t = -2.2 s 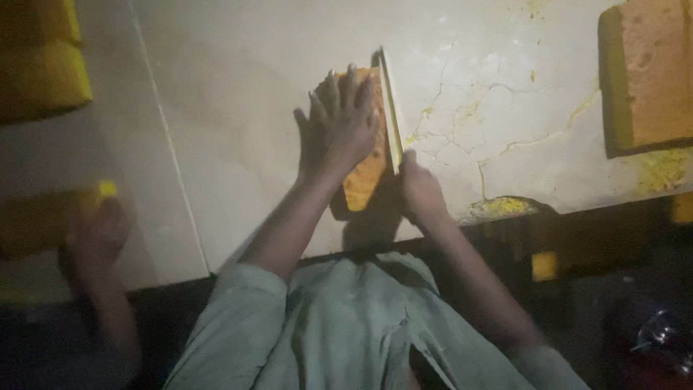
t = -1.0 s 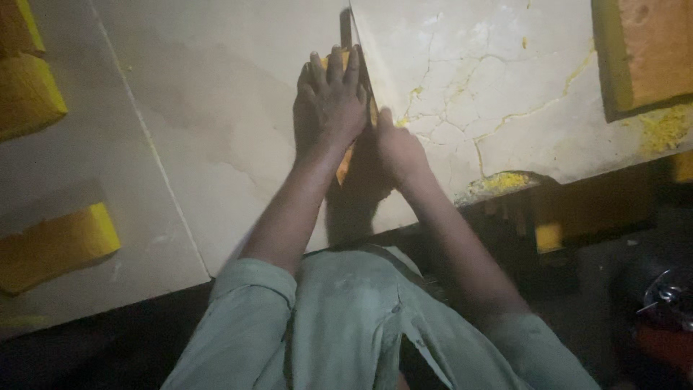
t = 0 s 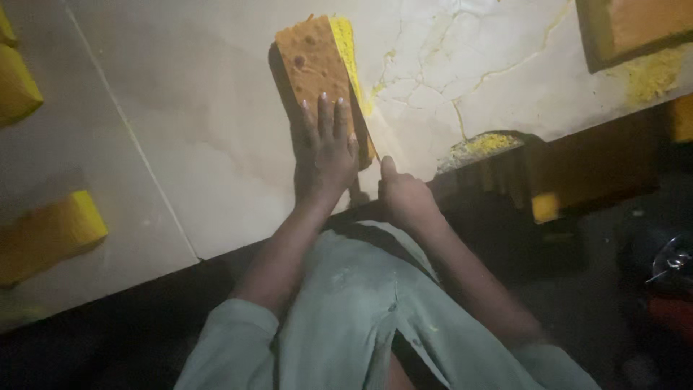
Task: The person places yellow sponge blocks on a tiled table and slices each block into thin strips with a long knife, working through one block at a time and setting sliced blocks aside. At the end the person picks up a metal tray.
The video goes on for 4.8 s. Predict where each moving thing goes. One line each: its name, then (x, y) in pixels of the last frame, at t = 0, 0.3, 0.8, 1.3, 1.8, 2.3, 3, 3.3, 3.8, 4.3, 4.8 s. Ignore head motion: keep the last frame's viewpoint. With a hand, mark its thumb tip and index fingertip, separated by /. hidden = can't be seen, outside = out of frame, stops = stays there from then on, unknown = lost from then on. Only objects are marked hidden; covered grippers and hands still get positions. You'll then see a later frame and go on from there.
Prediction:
long knife: (370, 125) (357, 94) (371, 138) (400, 97) (396, 158) (394, 192) (389, 158) (375, 124) (390, 170) (425, 171) (371, 123)
yellow sponge block with brown top: (325, 92) (321, 94) (320, 90) (326, 95) (328, 107) (292, 144) (316, 178) (312, 182) stops
short yellow sponge trimming: hidden hidden hidden hidden hidden hidden hidden hidden (385, 156) (386, 120) (386, 68)
left hand: (353, 136)/(339, 100) (352, 135)/(338, 99) (351, 134)/(335, 97) (377, 170)/(375, 157) (333, 3)/outside (257, 154)/(219, 137) (357, 199)/(346, 136) (377, 161)/(361, 124) (381, 166)/(365, 129) (386, 164)/(381, 146) (370, 160)/(359, 130)
right hand: (378, 190)/(390, 175) (369, 151)/(375, 139) (382, 184)/(387, 181) (399, 170)/(410, 157) (406, 213)/(409, 204) (454, 229)/(449, 218) (414, 223)/(413, 203) (398, 190)/(403, 173) (408, 231)/(412, 227) (432, 239)/(438, 226) (400, 190)/(402, 174)

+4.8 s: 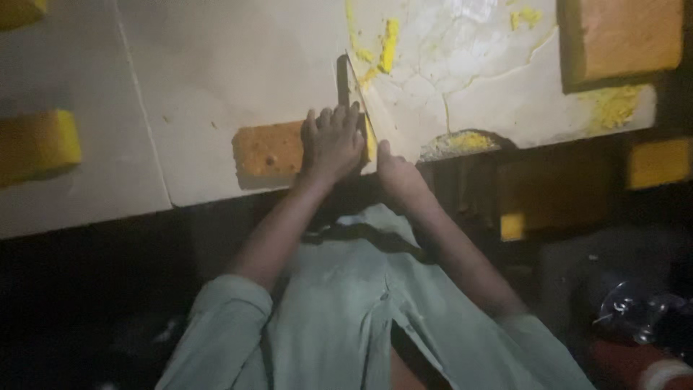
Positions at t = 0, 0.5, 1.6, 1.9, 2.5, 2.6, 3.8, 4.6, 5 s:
long knife: (366, 105) (374, 153) (360, 102) (369, 146) (379, 174) (369, 161) (363, 168) (357, 158) (345, 152)
left hand: (359, 137)/(353, 106) (365, 137)/(352, 103) (358, 130)/(347, 97) (359, 139)/(347, 102) (356, 137)/(345, 103) (354, 138)/(341, 102) (345, 139)/(334, 105) (340, 136)/(327, 102) (333, 137)/(323, 101)
right hand: (383, 174)/(387, 160) (386, 230)/(394, 203) (371, 185)/(383, 165) (377, 229)/(385, 187) (392, 244)/(396, 219) (379, 228)/(384, 195) (365, 224)/(373, 210) (369, 214)/(378, 183) (353, 204)/(348, 191)

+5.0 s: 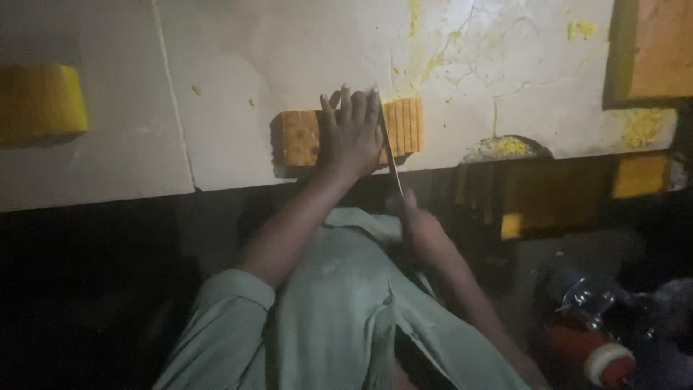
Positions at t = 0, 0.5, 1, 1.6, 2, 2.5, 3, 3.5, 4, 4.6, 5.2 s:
long knife: (390, 146) (374, 80) (373, 86) (369, 87) (375, 154) (378, 168) (357, 112) (344, 75) (349, 94) (342, 96) (342, 114)
left hand: (378, 129)/(371, 89) (376, 123)/(365, 83) (373, 118)/(360, 80) (369, 121)/(358, 79) (363, 129)/(352, 90) (358, 131)/(348, 92) (355, 128)/(344, 89) (352, 121)/(341, 76) (353, 112)/(334, 70) (342, 118)/(326, 72) (337, 126)/(325, 83)
right hand: (394, 201)/(389, 187) (404, 145)/(378, 158) (377, 152)/(381, 152) (376, 154)/(379, 158) (387, 204)/(390, 216) (385, 227)/(383, 209) (368, 173)/(372, 167) (351, 147)/(359, 148) (353, 156)/(359, 150) (352, 147)/(353, 162) (341, 186)/(354, 161)

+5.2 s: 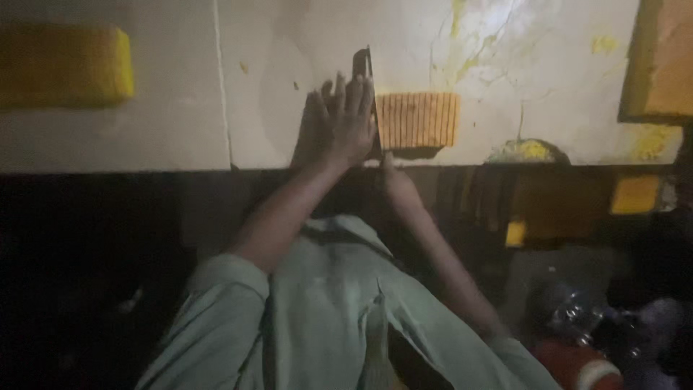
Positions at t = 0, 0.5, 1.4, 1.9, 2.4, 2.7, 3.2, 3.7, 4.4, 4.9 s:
long knife: (377, 106) (377, 141) (357, 64) (359, 79) (359, 118) (347, 94) (343, 62) (348, 92) (346, 79) (338, 94)
left hand: (373, 117)/(367, 74) (370, 121)/(363, 76) (365, 113)/(353, 68) (359, 111)/(346, 80) (350, 115)/(341, 76) (346, 114)/(337, 74) (345, 100)/(340, 58) (338, 119)/(332, 77) (329, 105)/(309, 69) (331, 119)/(322, 79)
right hand: (370, 176)/(383, 154) (379, 208)/(387, 197) (375, 120)/(346, 146) (361, 142)/(366, 148) (375, 168)/(365, 187) (354, 145)/(342, 166) (338, 151)/(343, 138) (363, 145)/(349, 170) (353, 139)/(347, 162) (332, 167)/(340, 174)

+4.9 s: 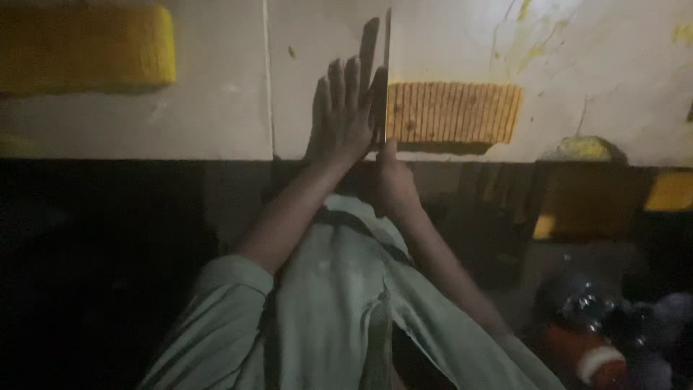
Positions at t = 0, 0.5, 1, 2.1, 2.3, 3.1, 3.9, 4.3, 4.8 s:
long knife: (388, 78) (383, 71) (538, 122) outside outside (682, 70) outside outside (568, 115)
yellow sponge block with brown top: (449, 113) (452, 111) (452, 111) outside outside hidden hidden hidden outside
yellow sponge block with brown top: outside outside outside outside outside outside outside outside (479, 117)
yellow sponge end slice: hidden (360, 106) hidden hidden hidden outside outside hidden hidden
left hand: (380, 107)/(376, 63) (359, 98)/(338, 54) outside outside outside (501, 179)/(499, 140) outside outside (486, 144)/(491, 78)
right hand: (377, 159)/(381, 164) (384, 152)/(387, 160) (482, 198)/(506, 182) outside (258, 15)/outside (654, 144)/(655, 138) (680, 177)/(676, 178) outside (553, 182)/(545, 173)

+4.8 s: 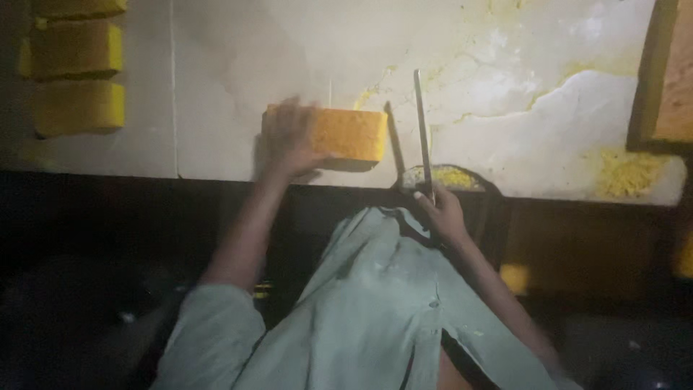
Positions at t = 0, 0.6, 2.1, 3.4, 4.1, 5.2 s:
long knife: (423, 132) (374, 148) (374, 147) (369, 162) (362, 155) (331, 144)
yellow sponge block with brown top: (327, 134) (305, 140) (302, 144) (303, 143) stops
left hand: (333, 157)/(316, 100) (350, 165)/(351, 105) (349, 147)/(349, 117) (348, 142)/(346, 112) (346, 140)/(341, 107) (338, 139)/(332, 105)
right hand: (417, 198)/(417, 190) (356, 214)/(377, 195) (371, 225)/(387, 198) (361, 242)/(374, 206) (363, 224)/(368, 203) (329, 207)/(333, 183)

